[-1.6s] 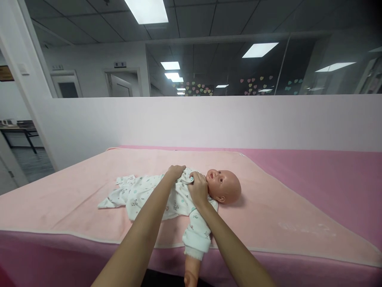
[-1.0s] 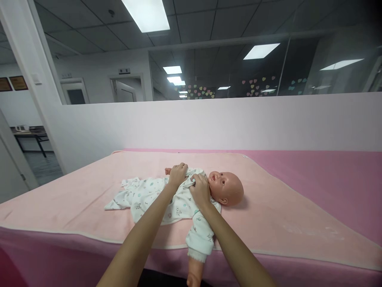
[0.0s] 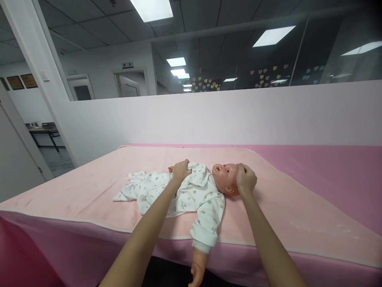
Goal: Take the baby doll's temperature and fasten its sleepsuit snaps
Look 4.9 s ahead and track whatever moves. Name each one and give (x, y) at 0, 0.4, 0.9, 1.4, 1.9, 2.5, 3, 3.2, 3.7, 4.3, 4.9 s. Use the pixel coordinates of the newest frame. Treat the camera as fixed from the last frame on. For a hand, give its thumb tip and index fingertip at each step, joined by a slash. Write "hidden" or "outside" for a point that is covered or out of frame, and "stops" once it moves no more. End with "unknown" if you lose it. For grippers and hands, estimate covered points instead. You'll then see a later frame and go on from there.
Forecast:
left hand: (189, 170)/(189, 165) (188, 169)/(188, 164) (187, 169)/(188, 164) (188, 170)/(188, 164) (187, 170)/(188, 164) (187, 170)/(187, 164) (186, 169)/(187, 164) (186, 169)/(187, 164) (187, 167)/(189, 161) (194, 165)/(197, 166) (209, 182)/(210, 175)
right hand: (239, 166)/(235, 167) (237, 173)/(227, 170) (236, 172)/(225, 171) (236, 172)/(226, 170) (236, 173)/(226, 170) (236, 173)/(226, 170) (237, 171)/(227, 170) (237, 171)/(227, 170) (236, 172)/(226, 170) (238, 171)/(227, 169) (240, 173)/(231, 171)

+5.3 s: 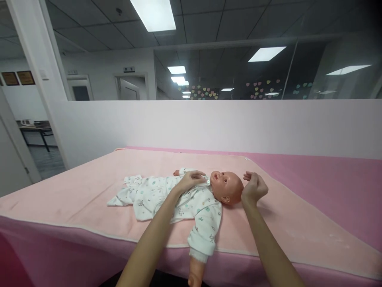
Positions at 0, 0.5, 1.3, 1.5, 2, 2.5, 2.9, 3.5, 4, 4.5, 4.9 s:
glass thermometer with blue end: hidden hidden hidden hidden (208, 178) (218, 173) (211, 175) (244, 221) (238, 221) stops
left hand: (204, 182)/(205, 177) (202, 186)/(207, 185) (192, 171)/(193, 174) (194, 171)/(194, 175) (190, 168)/(191, 172) (206, 179)/(208, 177) (209, 188)/(210, 185) (200, 174)/(198, 174) (199, 173)/(197, 172) stops
right hand: (251, 177)/(245, 175) (199, 190)/(197, 194) (203, 184)/(199, 180) (202, 184)/(200, 184) (217, 178)/(212, 176) (237, 176)/(232, 173) (227, 177)/(224, 174) (256, 225)/(251, 219) (246, 227)/(243, 220) (196, 186)/(192, 187) (203, 190)/(195, 189)

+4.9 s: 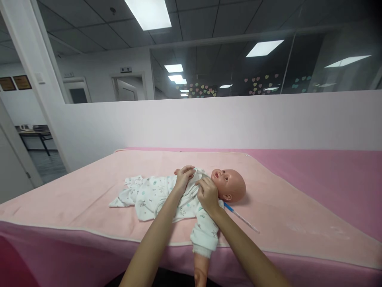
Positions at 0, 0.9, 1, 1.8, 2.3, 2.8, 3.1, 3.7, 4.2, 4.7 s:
left hand: (196, 171)/(195, 169) (199, 179)/(203, 178) (199, 179)/(203, 177) (201, 180)/(203, 180) (199, 181)/(201, 182) (197, 180)/(200, 182) (197, 181)/(201, 181) (192, 185)/(194, 185) (192, 186)/(193, 186) (190, 188)/(192, 186)
right hand: (204, 188)/(196, 187) (202, 182)/(196, 179) (202, 182)/(196, 179) (204, 182)/(198, 178) (204, 182)/(199, 178) (202, 184)/(196, 177) (202, 183)/(196, 176) (199, 185)/(192, 179) (198, 183)/(193, 183) (199, 183)/(193, 183)

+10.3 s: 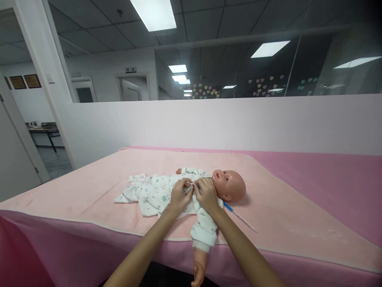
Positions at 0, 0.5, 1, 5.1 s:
right hand: (196, 185)/(194, 187) (197, 188)/(194, 188) (197, 187)/(193, 189) (179, 190)/(180, 192)

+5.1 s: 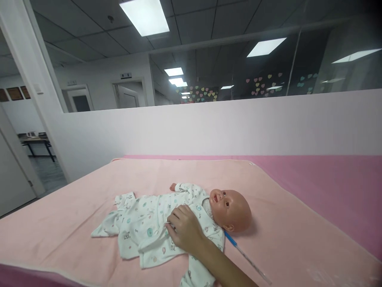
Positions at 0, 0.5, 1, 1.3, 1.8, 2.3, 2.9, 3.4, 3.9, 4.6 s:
right hand: (169, 224)/(170, 226) (177, 220)/(167, 221) (172, 226)/(170, 227) (172, 222)/(170, 225) (174, 223)/(169, 225) (171, 224)/(170, 226) (174, 228)/(172, 228) (174, 222)/(172, 225) (175, 230)/(172, 229) (175, 230)/(173, 228)

